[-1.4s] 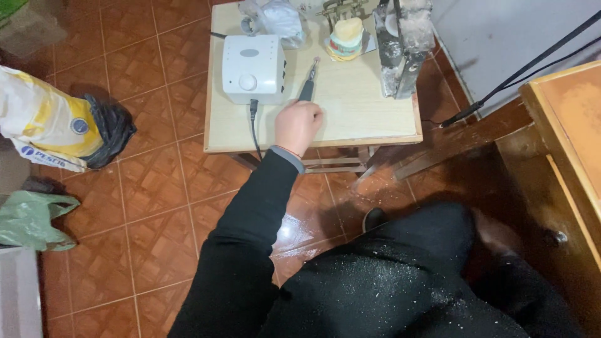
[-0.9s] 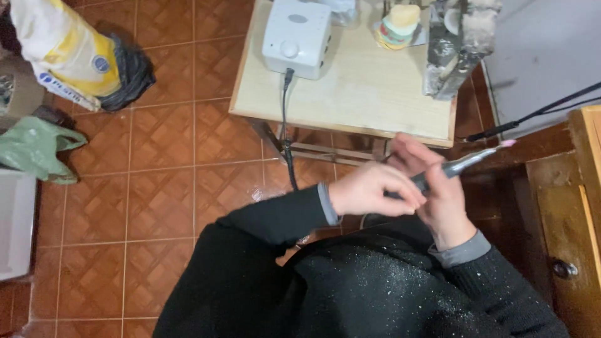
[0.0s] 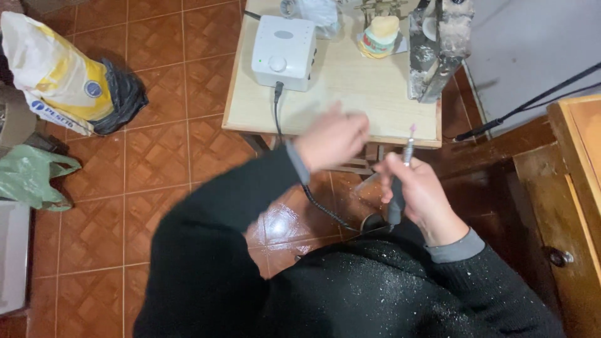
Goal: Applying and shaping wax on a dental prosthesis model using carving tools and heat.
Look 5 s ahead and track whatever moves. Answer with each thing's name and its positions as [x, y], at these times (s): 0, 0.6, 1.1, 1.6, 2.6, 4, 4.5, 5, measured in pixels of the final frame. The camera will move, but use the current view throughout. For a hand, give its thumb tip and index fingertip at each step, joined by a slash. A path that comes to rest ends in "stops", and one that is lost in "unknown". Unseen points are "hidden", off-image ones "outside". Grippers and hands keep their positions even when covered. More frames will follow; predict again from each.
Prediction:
gray rotary handpiece with pink bur: [400, 186] [405, 177] [408, 186] [395, 188] [389, 190] [389, 187] [387, 189] [391, 192]
small ivory prosthetic tooth: hidden hidden [376, 175] [377, 179] [380, 189] [380, 186] [380, 187] [380, 193]
left hand: [357, 134]/[357, 133] [370, 178]/[377, 165] [375, 180]/[370, 172] [379, 182]/[373, 174] [379, 191]/[377, 185] [377, 187]/[376, 182] [379, 190]/[376, 185] [379, 197]/[376, 188]
right hand: [390, 156]/[387, 170] [379, 175]/[377, 175] [384, 182]/[383, 177] [372, 191]/[382, 187] [367, 195]/[382, 193] [367, 190]/[384, 189] [369, 191]/[382, 195] [368, 198]/[389, 196]

